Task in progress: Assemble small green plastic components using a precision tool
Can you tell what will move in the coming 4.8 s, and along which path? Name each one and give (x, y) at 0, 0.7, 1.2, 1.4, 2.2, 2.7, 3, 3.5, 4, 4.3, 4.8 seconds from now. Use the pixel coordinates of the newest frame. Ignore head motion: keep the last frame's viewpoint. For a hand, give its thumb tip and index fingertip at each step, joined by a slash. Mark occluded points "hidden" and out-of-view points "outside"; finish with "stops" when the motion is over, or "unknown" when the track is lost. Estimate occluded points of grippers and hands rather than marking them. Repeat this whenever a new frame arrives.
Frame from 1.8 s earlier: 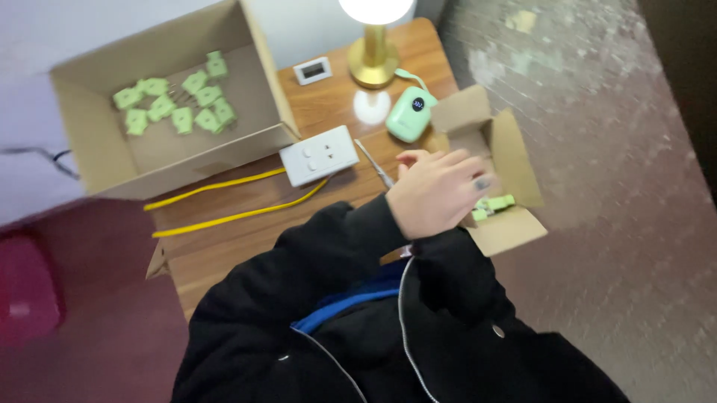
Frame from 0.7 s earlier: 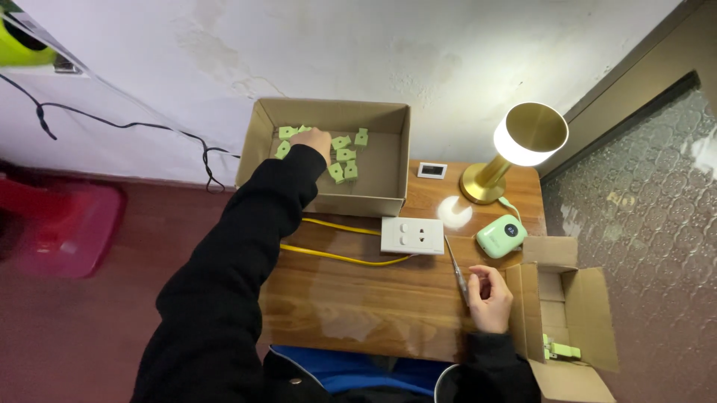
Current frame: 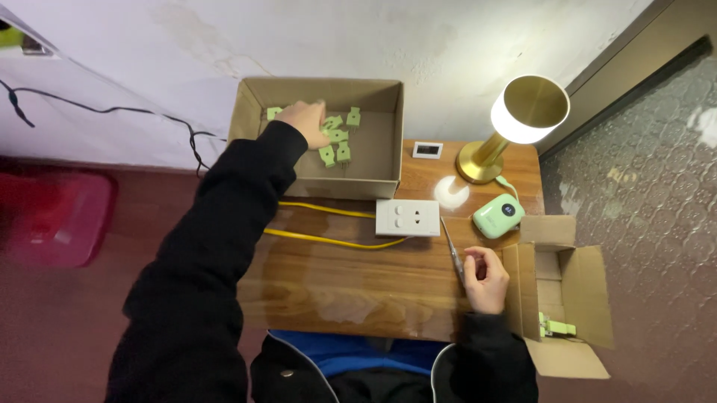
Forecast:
clear-handled screwdriver: (454, 253) (454, 253) (456, 257) (459, 256) (420, 266) (416, 265) (412, 266) stops
left hand: (324, 140)/(319, 126) (396, 289)/(401, 268) (402, 285)/(401, 264) stops
right hand: (471, 257)/(467, 253) (469, 262)/(466, 257) (456, 267)/(469, 270) (458, 266)/(472, 277) (413, 262)/(425, 260) (407, 259)/(420, 257) (404, 262)/(408, 260) (399, 275)/(415, 261) (402, 274)/(412, 255) (409, 267)/(400, 260) (404, 270)/(410, 261)

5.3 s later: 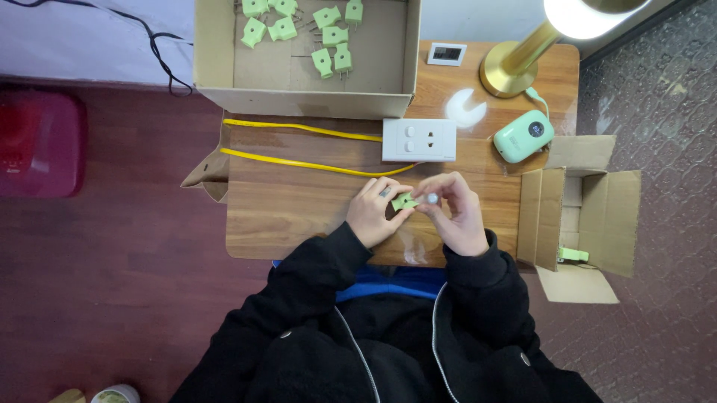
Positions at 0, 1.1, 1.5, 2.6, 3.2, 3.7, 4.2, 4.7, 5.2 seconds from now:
clear-handled screwdriver: (422, 199) (420, 199) (423, 194) (424, 198) (424, 199) (424, 196) (491, 182) (479, 173) (479, 170)
right hand: (415, 204)/(429, 195) (416, 204)/(425, 181) (435, 190)/(416, 179) (413, 203)/(427, 192) (414, 204)/(424, 193) (424, 196)/(421, 182) (488, 188)/(499, 191) (481, 195)/(490, 195) (441, 197)/(441, 192)

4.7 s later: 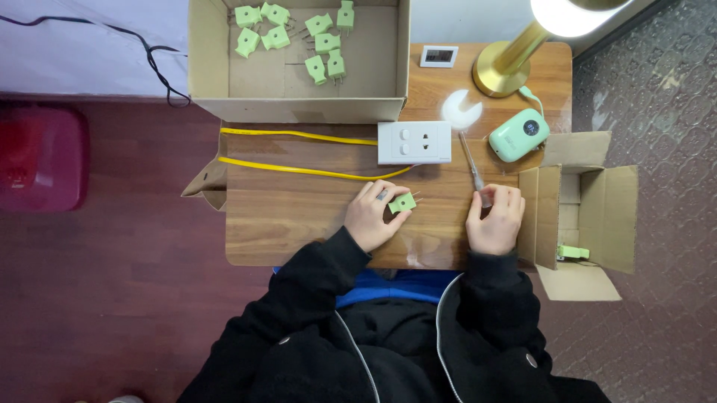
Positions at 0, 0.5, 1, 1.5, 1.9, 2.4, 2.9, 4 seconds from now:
green plastic plug cover: hidden hidden hidden hidden (406, 209) (417, 185) (412, 189) (434, 182)
left hand: (409, 212)/(406, 192) (405, 214)/(403, 190) (404, 214)/(398, 195) (398, 225)/(398, 203) (400, 225)/(400, 201) (403, 219)/(401, 202) stops
right hand: (478, 195)/(486, 195) (438, 199)/(437, 194) (431, 194)/(432, 187) (407, 219)/(409, 199) (409, 220)/(411, 199) (424, 194)/(427, 178) (427, 194)/(418, 188) (435, 188)/(433, 179)

